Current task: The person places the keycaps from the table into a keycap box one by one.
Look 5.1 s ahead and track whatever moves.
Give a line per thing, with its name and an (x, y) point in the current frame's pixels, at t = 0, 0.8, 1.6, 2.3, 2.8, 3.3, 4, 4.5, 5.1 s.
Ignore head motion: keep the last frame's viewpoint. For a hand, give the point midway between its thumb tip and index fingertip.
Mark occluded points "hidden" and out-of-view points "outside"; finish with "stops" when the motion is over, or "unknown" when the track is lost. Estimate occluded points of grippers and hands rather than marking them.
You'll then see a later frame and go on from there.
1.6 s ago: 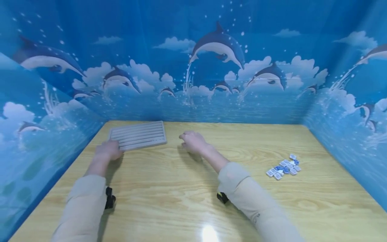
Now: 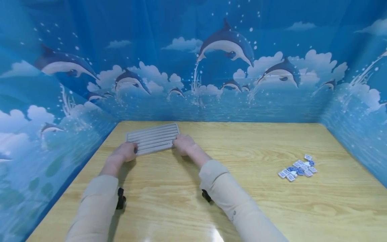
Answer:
gray slotted keycap tray: (154, 139) (172, 143) (198, 144) (217, 149) (227, 153) (231, 155) (233, 156) stops
left hand: (136, 153) (151, 156) (178, 156) (194, 161) (204, 165) (209, 166) (217, 164) stops
right hand: (177, 147) (194, 151) (225, 154) (242, 164) (255, 169) (261, 172) (265, 173) (265, 171) (301, 152)

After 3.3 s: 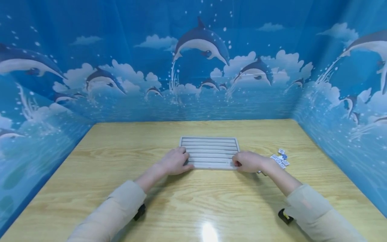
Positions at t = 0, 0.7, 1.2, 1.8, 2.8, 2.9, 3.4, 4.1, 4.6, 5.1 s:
white keycap: (282, 151) (282, 151) (282, 151) (282, 151) hidden hidden (265, 142) (245, 134) (238, 132) (219, 132)
left hand: (189, 165) (197, 163) stops
right hand: (238, 168) (242, 169) (242, 166) (275, 147) (279, 149) (277, 148) (263, 142) (243, 136) (236, 133) (217, 133)

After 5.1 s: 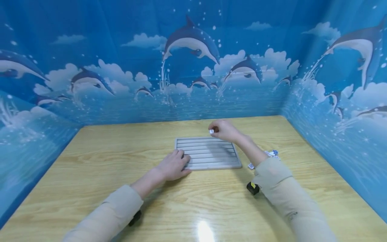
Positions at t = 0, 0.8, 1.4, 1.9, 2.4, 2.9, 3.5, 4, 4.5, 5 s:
white keycap: (212, 131) (188, 137) (181, 140) stops
right hand: (209, 132) (187, 137) (180, 141) (179, 140) (178, 140) (177, 140) (178, 139) (189, 137) (213, 137) (243, 141)

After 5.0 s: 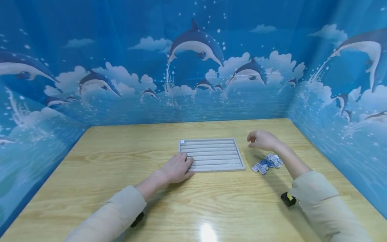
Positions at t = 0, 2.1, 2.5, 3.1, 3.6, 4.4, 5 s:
blue keycap: hidden (279, 155) (266, 151) (245, 145) (229, 146) (217, 143) (205, 141)
right hand: (247, 144) (279, 156) (274, 148) (243, 146) (226, 146) (215, 145) (202, 143)

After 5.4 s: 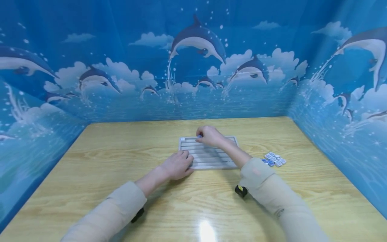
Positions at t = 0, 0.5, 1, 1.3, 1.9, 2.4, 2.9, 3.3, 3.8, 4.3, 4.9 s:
blue keycap: (200, 137) (194, 137) (193, 137) (191, 137) (189, 138) stops
right hand: (196, 138) (192, 138) (190, 138) (190, 138) (189, 139) (187, 139) (187, 139) (185, 139) (193, 138) (210, 136) (240, 141)

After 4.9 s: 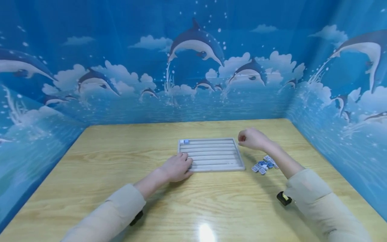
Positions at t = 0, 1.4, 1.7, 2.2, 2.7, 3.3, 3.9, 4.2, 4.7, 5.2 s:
white keycap: (267, 159) hidden hidden (251, 145) (242, 143) (230, 143) (219, 142) (212, 142) (201, 141) (193, 140)

